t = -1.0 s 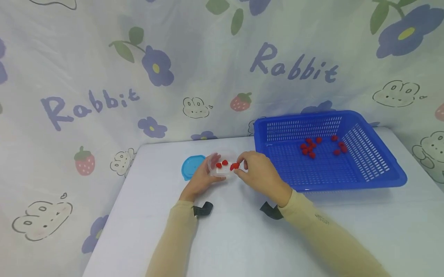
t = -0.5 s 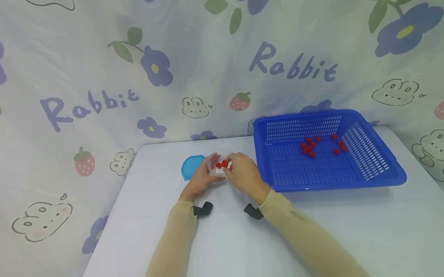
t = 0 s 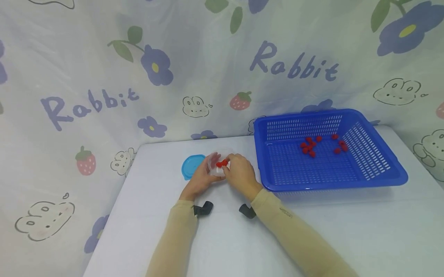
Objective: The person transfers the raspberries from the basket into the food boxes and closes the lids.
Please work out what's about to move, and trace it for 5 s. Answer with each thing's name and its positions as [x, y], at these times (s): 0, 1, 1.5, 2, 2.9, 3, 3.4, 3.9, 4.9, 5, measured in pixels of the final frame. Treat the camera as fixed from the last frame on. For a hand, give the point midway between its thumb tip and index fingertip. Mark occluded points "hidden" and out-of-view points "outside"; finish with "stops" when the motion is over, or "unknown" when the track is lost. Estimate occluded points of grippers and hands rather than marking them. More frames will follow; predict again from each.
right hand: [217, 165] [214, 161] [217, 157] [231, 145] [276, 124] [279, 124] [289, 128] [295, 140] stops

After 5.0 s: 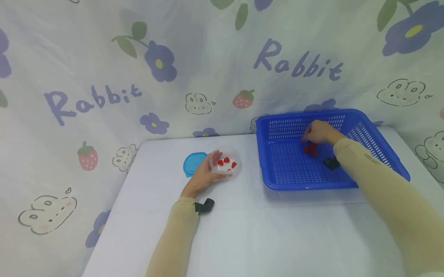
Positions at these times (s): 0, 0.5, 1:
red raspberry: [304, 139] [292, 134] [278, 138]
right hand: [298, 140] [287, 133] [273, 138]

